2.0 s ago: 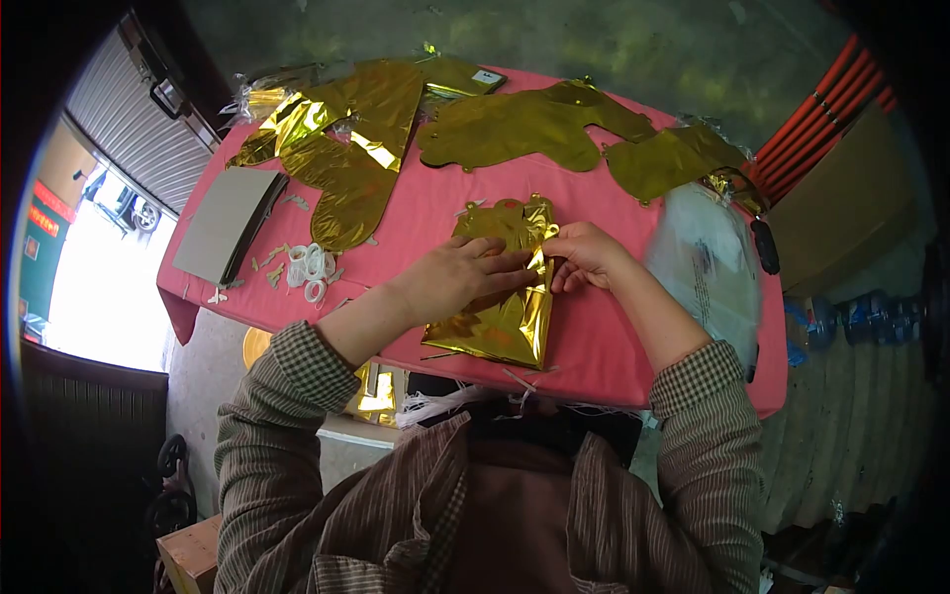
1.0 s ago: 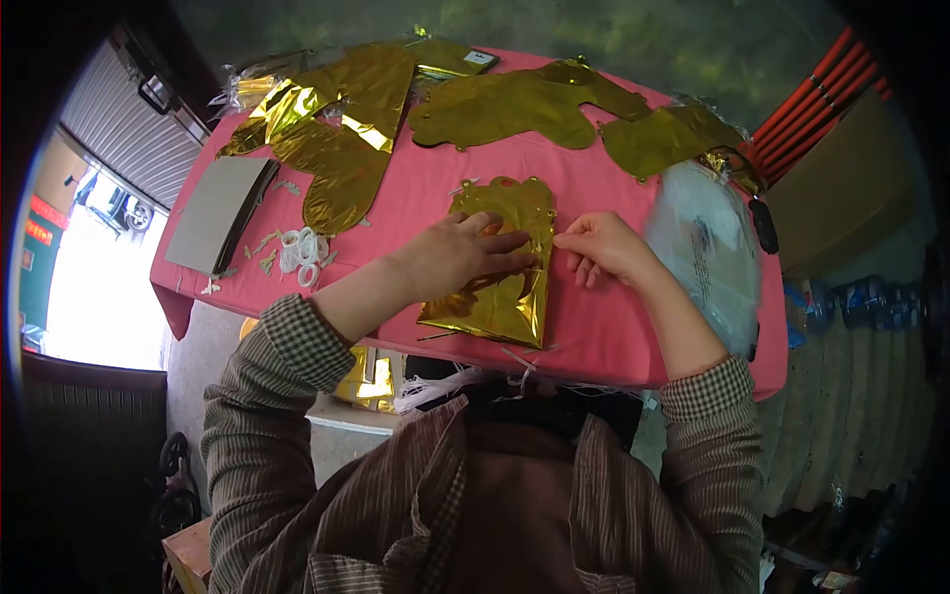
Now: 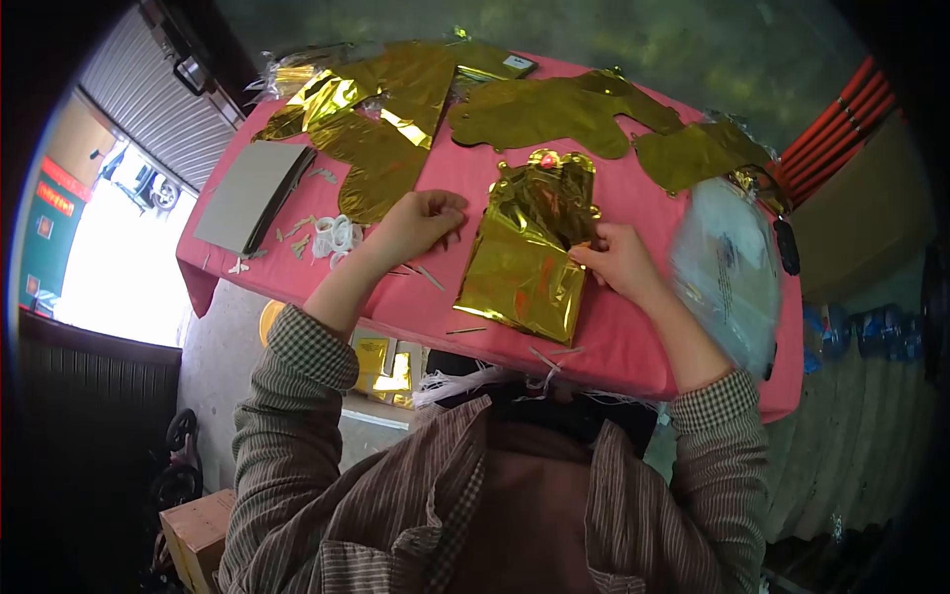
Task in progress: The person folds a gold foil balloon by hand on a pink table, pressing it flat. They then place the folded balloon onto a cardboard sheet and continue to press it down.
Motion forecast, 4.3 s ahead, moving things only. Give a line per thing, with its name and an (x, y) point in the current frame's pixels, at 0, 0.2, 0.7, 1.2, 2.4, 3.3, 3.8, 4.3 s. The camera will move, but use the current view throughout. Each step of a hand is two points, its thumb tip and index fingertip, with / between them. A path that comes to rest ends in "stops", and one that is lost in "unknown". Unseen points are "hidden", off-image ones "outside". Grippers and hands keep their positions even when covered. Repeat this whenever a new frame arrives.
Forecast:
left hand: (459, 216)/(464, 206) (472, 220)/(478, 216) (480, 219)/(482, 226) (486, 225)/(482, 220) (486, 229)/(487, 213) (488, 241)/(484, 240) (488, 241)/(485, 240) (493, 226)/(483, 233)
right hand: (570, 252)/(576, 254) (575, 247)/(577, 242) stops

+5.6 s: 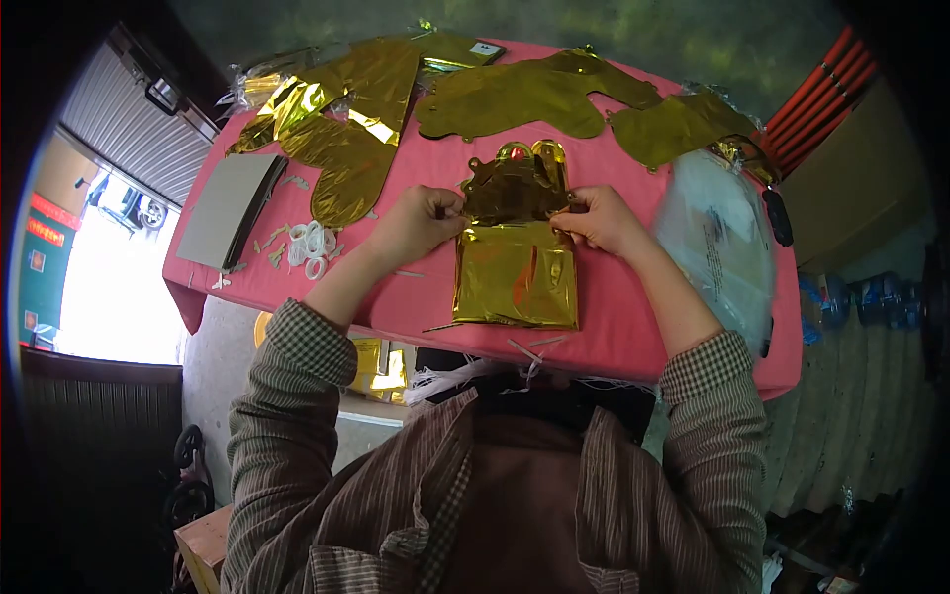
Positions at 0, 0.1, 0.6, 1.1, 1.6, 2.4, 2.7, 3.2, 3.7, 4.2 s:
gold foil balloon: (515, 238) (516, 240) (520, 278) (523, 279) (522, 280) (504, 282) (498, 281) (503, 283) (523, 282) (507, 286)
left hand: (462, 227)/(447, 225) (461, 227)/(448, 225) (460, 248)/(468, 235) (466, 282)/(491, 263) (463, 291)/(490, 273) (466, 300)/(489, 277) (457, 310)/(478, 286) (480, 292)/(507, 258) (476, 308)/(507, 266) (479, 314)/(511, 268)
right hand: (553, 223)/(555, 221) (553, 225)/(554, 218) (569, 243)/(566, 238) (568, 250)/(569, 245) (591, 243)/(574, 222) (519, 285)/(520, 233) unknown

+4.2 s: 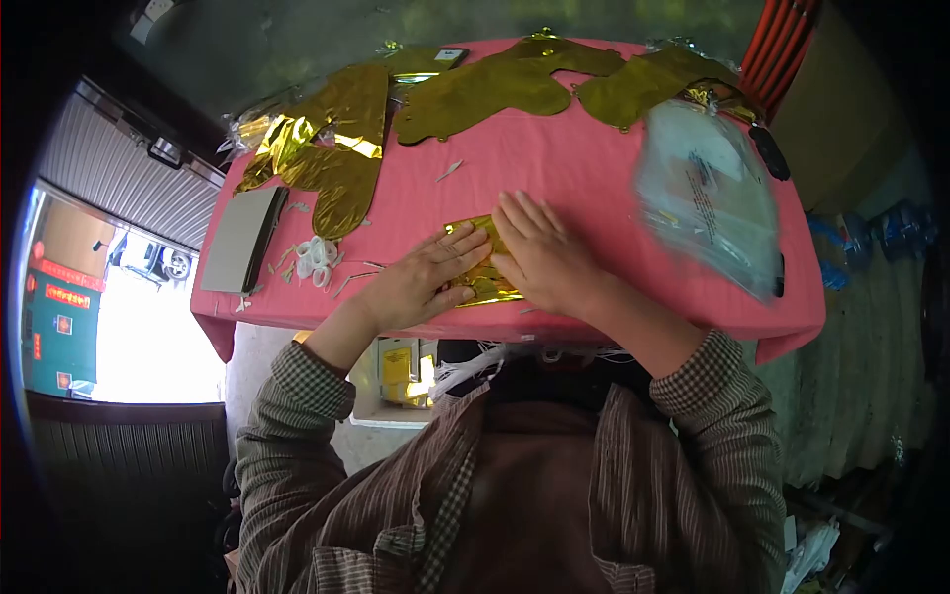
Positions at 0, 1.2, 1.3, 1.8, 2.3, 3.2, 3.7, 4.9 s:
gold foil balloon: (490, 261) (497, 258) (496, 261) (484, 245) (492, 186) (537, 212) stops
grey cardboard sheet: (239, 239) (239, 239) (239, 239) (239, 239) (239, 239) (240, 233) (238, 234) (192, 233)
left hand: (468, 292)/(490, 244) (463, 237)/(457, 228) (461, 235)/(453, 228) (424, 239)/(415, 239) (466, 220)/(458, 209) (245, 248)/(239, 255) (253, 240)/(244, 248) (213, 149)/(207, 155)
right hand: (496, 257)/(498, 204) (487, 275)/(505, 209) (495, 258)/(510, 200) (549, 208)/(530, 208) (510, 197)/(503, 202) (567, 202)/(564, 206) stops

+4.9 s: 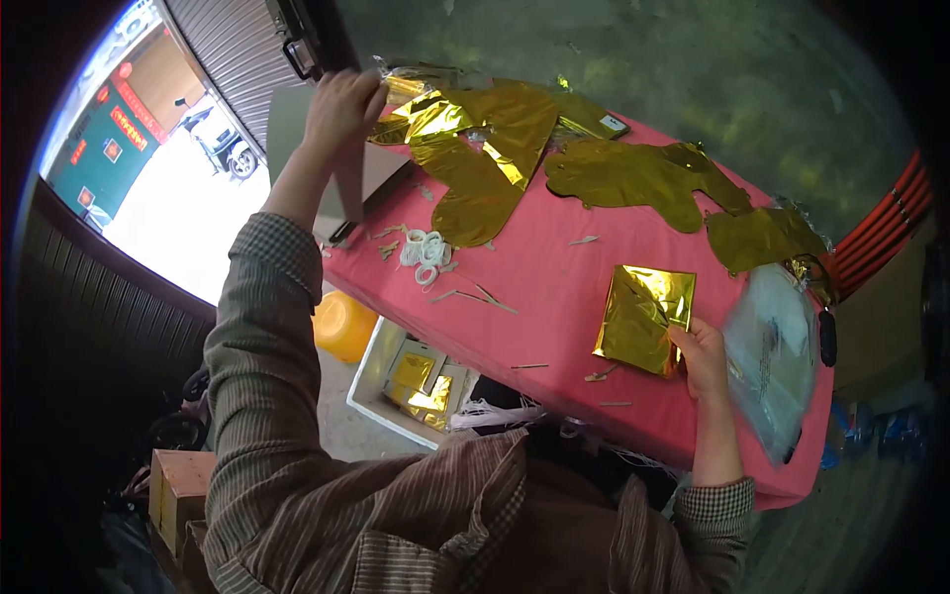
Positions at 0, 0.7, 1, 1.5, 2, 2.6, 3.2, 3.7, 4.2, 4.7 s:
gold foil balloon: (646, 319) (712, 284) (699, 288) (710, 285) (691, 296) (600, 319) stops
grey cardboard sheet: (315, 156) (583, 324) stops
small white ribbon coil: (426, 273) (426, 273) (428, 262) (476, 248) (609, 325) hidden hidden hidden hidden hidden
left hand: (387, 89)/(374, 89) (624, 284)/(619, 267) (430, 273)/(421, 271) (470, 267)/(456, 265) (596, 338)/(587, 323) (540, 315)/(539, 296) (587, 400)/(614, 343) (592, 410)/(619, 349) (563, 410)/(601, 360) (560, 415)/(602, 363)
right hand: (671, 325)/(666, 329) (728, 311)/(726, 308) (720, 312)/(719, 309) (729, 308)/(724, 309) (719, 315)/(716, 315) (623, 325)/(617, 326) (629, 332)/(632, 335) (618, 322)/(627, 288) (606, 332)/(632, 286) unknown

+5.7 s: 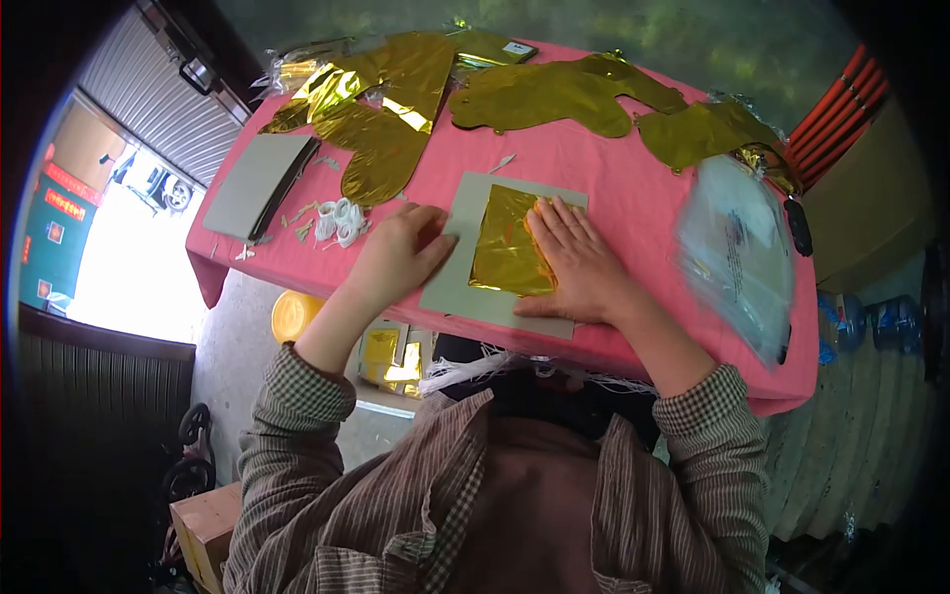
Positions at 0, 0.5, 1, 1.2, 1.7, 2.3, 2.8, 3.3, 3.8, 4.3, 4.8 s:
gold foil balloon: (520, 241) (517, 241) (518, 240) (517, 237) (522, 237) (571, 227) (575, 226) (567, 210) (572, 204) (570, 215) (567, 226)
grey cardboard sheet: (508, 252) (506, 254) (504, 248) (503, 244) (506, 242) (552, 235) (552, 232) (549, 231) (548, 213) (552, 227) (556, 241)
clear plastic bag: hidden hidden hidden hidden hidden hidden hidden (742, 256) (750, 259) (743, 283) (539, 179)
left hand: (449, 240)/(441, 223) (446, 226)/(442, 217) (449, 221)/(454, 218) (462, 228)/(467, 217) (461, 216)/(457, 225) (508, 200)/(494, 198) (526, 165)/(511, 146) (624, 249)/(630, 236) (701, 256)/(722, 246) (718, 249)/(713, 240) (453, 170)/(453, 151)

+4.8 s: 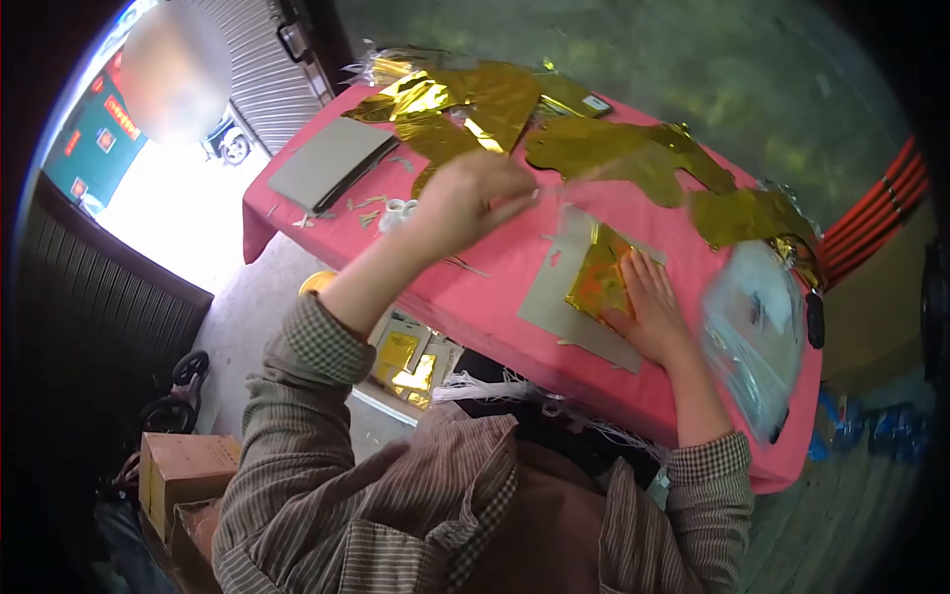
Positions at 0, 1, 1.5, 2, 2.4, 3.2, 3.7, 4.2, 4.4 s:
gold foil balloon: (609, 278) (607, 279) (605, 276) (605, 275) (605, 275) (584, 278) stops
grey cardboard sheet: (594, 290) (593, 293) (593, 290) (592, 289) (592, 288) (569, 287) stops
clear plastic bag: (601, 230) (483, 282) (484, 274) (498, 265) (506, 253) (491, 261) (473, 272) (472, 272) (467, 267)
left hand: (529, 203)/(533, 187) (406, 182)/(393, 166) (460, 301)/(471, 266) (500, 326)/(534, 271) (492, 267)/(514, 237) (539, 238)/(522, 238) (517, 251)/(510, 234) (506, 247)/(495, 241) (506, 245)/(496, 241)

